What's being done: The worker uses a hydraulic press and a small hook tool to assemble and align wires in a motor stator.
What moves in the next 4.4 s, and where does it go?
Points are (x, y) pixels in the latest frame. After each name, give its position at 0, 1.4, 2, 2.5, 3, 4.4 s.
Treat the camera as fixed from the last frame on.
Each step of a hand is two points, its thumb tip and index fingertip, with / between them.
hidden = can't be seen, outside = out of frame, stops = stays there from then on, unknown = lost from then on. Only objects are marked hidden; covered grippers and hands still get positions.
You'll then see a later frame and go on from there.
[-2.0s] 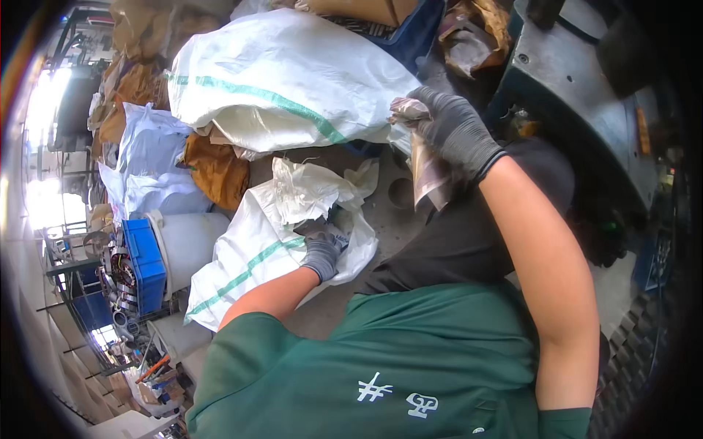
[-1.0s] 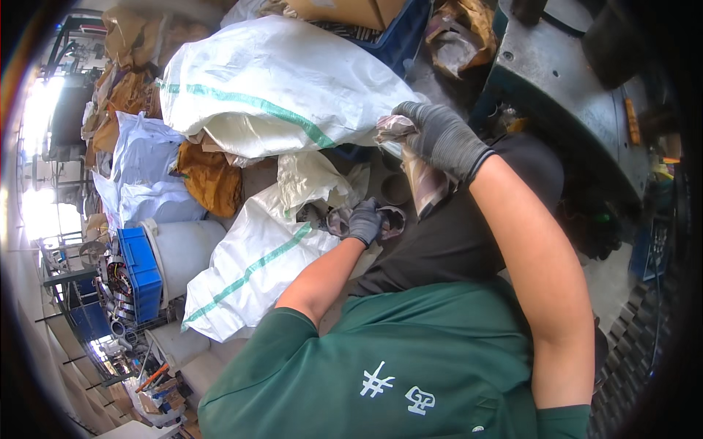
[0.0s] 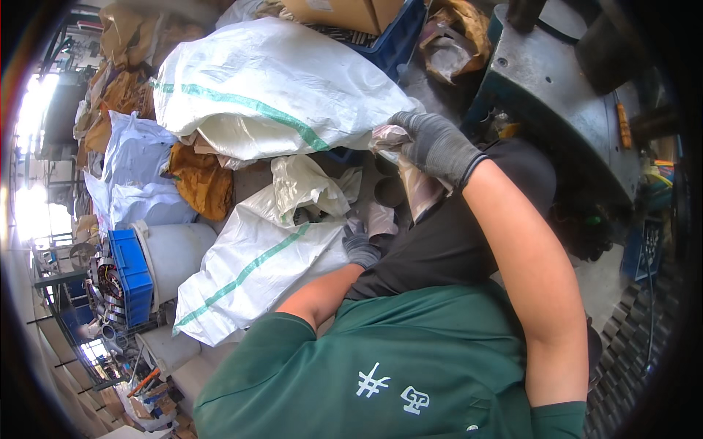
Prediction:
large white sack with green stripe: (277, 91) (277, 91) (284, 88) (272, 70) (271, 92) (386, 80)
crumpled brownish wrapping paper: (412, 170) (416, 145) (341, 139) hidden hidden hidden
crumpled purplish wrapping paper: (378, 223) (392, 201) hidden hidden hidden hidden
left hand: (384, 243)/(365, 223) (414, 155)/(383, 89) (307, 127)/(319, 119) (263, 64)/(265, 48) (275, 126)/(266, 110) (321, 52)/(359, 29)
right hand: (399, 145)/(390, 127) (398, 114)/(395, 102) (386, 112)/(383, 95) (431, 105)/(423, 98) (409, 110)/(404, 104) unknown

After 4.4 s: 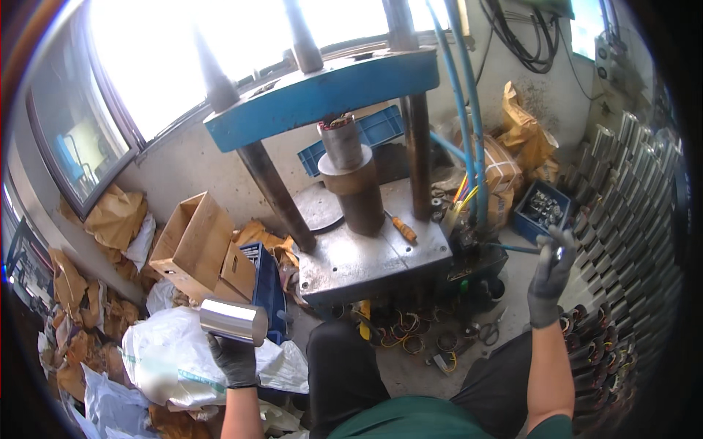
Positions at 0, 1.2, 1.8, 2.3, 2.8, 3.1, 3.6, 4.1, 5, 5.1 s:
shiny steel motor sleeve: (233, 320) (282, 150) (284, 118) (297, 102) (322, 92) (321, 95) (321, 96) (326, 104) (337, 97) (338, 97)
blue press lever with chrome knob: (522, 249) (527, 201) (526, 198) (522, 205) (522, 209) (529, 219) (526, 227) (518, 249) (514, 279) (515, 279)
left hand: (213, 334)/(226, 313) (288, 142)/(282, 139) (290, 104)/(278, 111) (306, 91)/(291, 94) (336, 91)/(310, 76) (336, 95)/(309, 79) (336, 100)/(303, 82) (348, 129)/(313, 118) (362, 126)/(329, 117) (362, 126)/(329, 116)
right hand: (548, 248)/(562, 227) (539, 174)/(562, 157) (537, 176)/(559, 159) (530, 183)/(555, 162) (542, 179)/(547, 164) (543, 176)/(543, 168) (538, 184)/(536, 176) (534, 252)/(536, 252) (526, 321)/(536, 322) (527, 321)/(537, 322)

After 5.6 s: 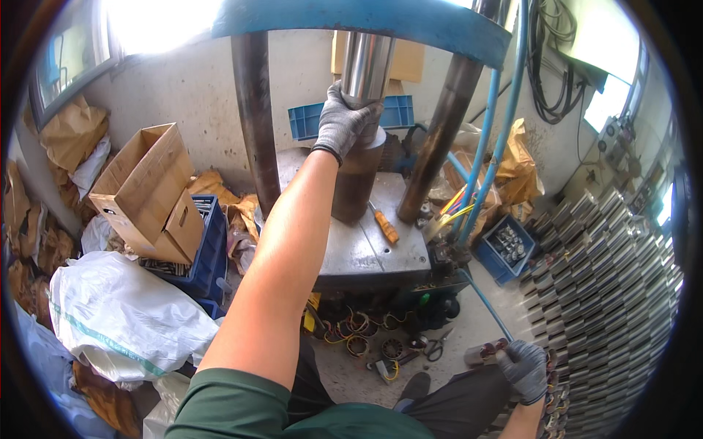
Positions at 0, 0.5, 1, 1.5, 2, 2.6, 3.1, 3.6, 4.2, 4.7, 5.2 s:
shiny steel motor sleeve: (367, 68) (364, 71) (370, 68) (363, 74) (361, 83) (360, 90) (359, 98) (362, 99) (359, 105) stops
blue press lever with chrome knob: (492, 313) (506, 261) (487, 312) (488, 313) (491, 311) (490, 310) (492, 309) (496, 305) (495, 309) (495, 305) (494, 301)
left hand: (383, 108)/(347, 84) (381, 108)/(343, 85) (386, 109)/(347, 75) (382, 111)/(353, 80) (373, 104)/(348, 85) (374, 105)/(347, 87) (374, 106)/(348, 93) (377, 107)/(349, 95) stops
right hand: (499, 352)/(507, 356) (549, 221)/(549, 211) (500, 366)/(498, 357) (491, 362)/(496, 357) (496, 356)/(500, 350) (495, 356)/(500, 352) (502, 349)/(503, 345) (503, 355)/(502, 346) (506, 357)/(501, 350) (510, 345)/(505, 336) (515, 342)/(512, 329)

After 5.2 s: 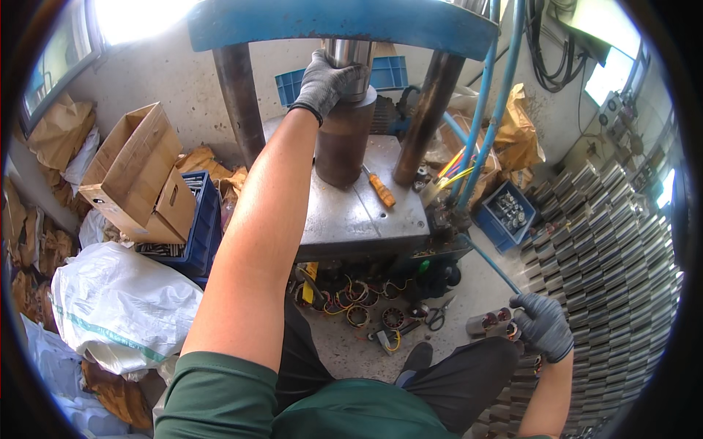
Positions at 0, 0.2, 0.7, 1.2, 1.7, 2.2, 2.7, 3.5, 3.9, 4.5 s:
shiny steel motor sleeve: (349, 66) (348, 66) (351, 66) (340, 162) (339, 199) (331, 199) (330, 203) (320, 199) (323, 201) hidden
dark steel support tube: hidden hidden hidden hidden hidden hidden (348, 223) (386, 105) (363, 71) (352, 74)
blue press lever with chrome knob: (498, 270) (504, 256) (515, 214) (508, 239) (531, 276) stops
left hand: (366, 70)/(337, 61) (366, 65)/(334, 50) (371, 72)/(335, 54) (351, 167)/(328, 147) (345, 192)/(344, 194) (304, 170)/(275, 162) (303, 173)/(294, 159) (304, 168)/(297, 168) (291, 162)/(292, 164) (395, 341)/(414, 336)
right hand: (518, 314)/(515, 301) (535, 264)/(536, 253) (539, 153)/(545, 159) (541, 215)/(545, 204) (369, 253)/(379, 206) (339, 234)/(353, 191) (335, 236)/(351, 191) (369, 133)/(407, 97) (356, 90)/(383, 75) (390, 313)/(377, 327)

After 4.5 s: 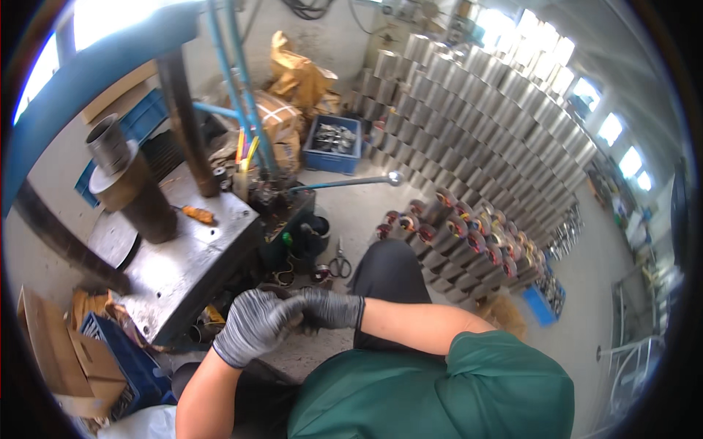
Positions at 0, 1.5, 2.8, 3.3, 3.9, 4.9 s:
stator with red, yellow and blue leads: hidden hidden hidden (272, 268) (270, 237) (258, 243)
left hand: (297, 321)/(307, 305) (281, 330)/(273, 321) (267, 324)/(258, 318) (249, 269)/(252, 283) (213, 250)/(199, 239) (281, 263)/(242, 231)
right hand: (281, 300)/(285, 318) (388, 223)/(380, 214) (277, 289)/(276, 284) (251, 247)/(254, 237) (274, 211)/(259, 227) (267, 220)/(247, 232)

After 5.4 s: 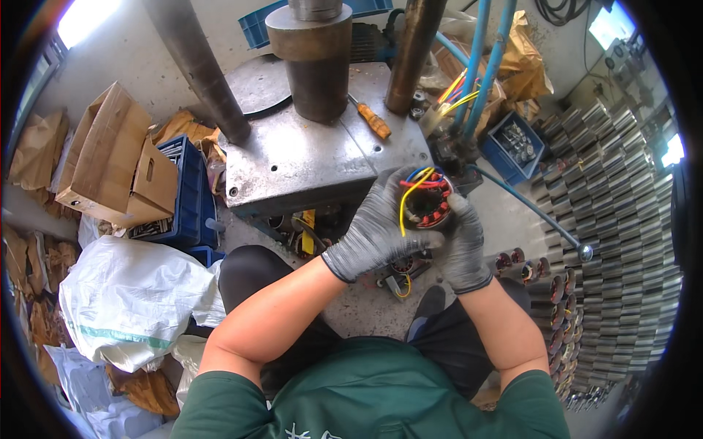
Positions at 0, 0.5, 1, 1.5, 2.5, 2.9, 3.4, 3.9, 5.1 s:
stator with red, yellow and blue leads: (424, 199) (426, 209) (417, 216) (427, 220) (415, 218) (419, 217) (420, 219) (418, 221) (367, 160)
left hand: (440, 242)/(420, 170) (415, 204)/(411, 185) (409, 205)/(402, 186) (411, 220)/(423, 195) (408, 220)/(405, 191) (414, 220)/(408, 194) (411, 210)/(406, 190) (411, 215)/(404, 189) (378, 192)/(365, 133)
right hand: (454, 194)/(422, 179) (456, 193)/(427, 183) (440, 206)/(431, 187) (447, 197)/(424, 190) (407, 238)/(409, 196) (413, 236)/(410, 196) (402, 244)/(414, 193) (404, 249)/(408, 195) (421, 181)/(410, 169)

